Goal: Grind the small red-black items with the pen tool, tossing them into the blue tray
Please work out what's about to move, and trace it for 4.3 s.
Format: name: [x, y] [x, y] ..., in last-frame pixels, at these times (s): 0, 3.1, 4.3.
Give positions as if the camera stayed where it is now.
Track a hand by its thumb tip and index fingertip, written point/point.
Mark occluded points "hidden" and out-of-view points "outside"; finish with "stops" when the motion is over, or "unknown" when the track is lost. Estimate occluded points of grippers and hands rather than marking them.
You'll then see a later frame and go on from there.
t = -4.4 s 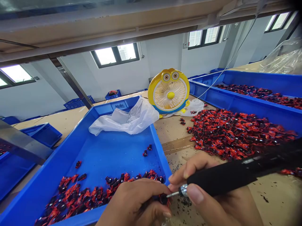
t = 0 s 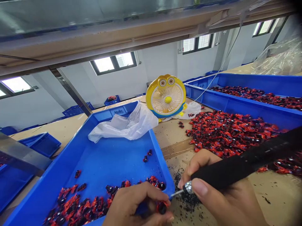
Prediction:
black corded pen grinder: [238, 168] [224, 133] [234, 160]
left hand: [170, 215]/[164, 205] outside/[243, 171] [148, 148]/[146, 151]
right hand: [188, 176]/[188, 180] [169, 161]/[167, 162] [186, 192]/[183, 193]

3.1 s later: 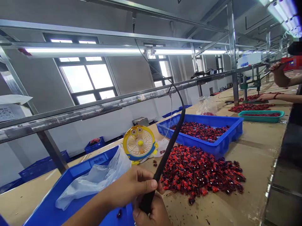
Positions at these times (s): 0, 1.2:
black corded pen grinder: [158, 173] [161, 191]
left hand: [163, 183]/[162, 198] [121, 199]/[120, 203]
right hand: [130, 206]/[131, 208] [130, 224]/outside

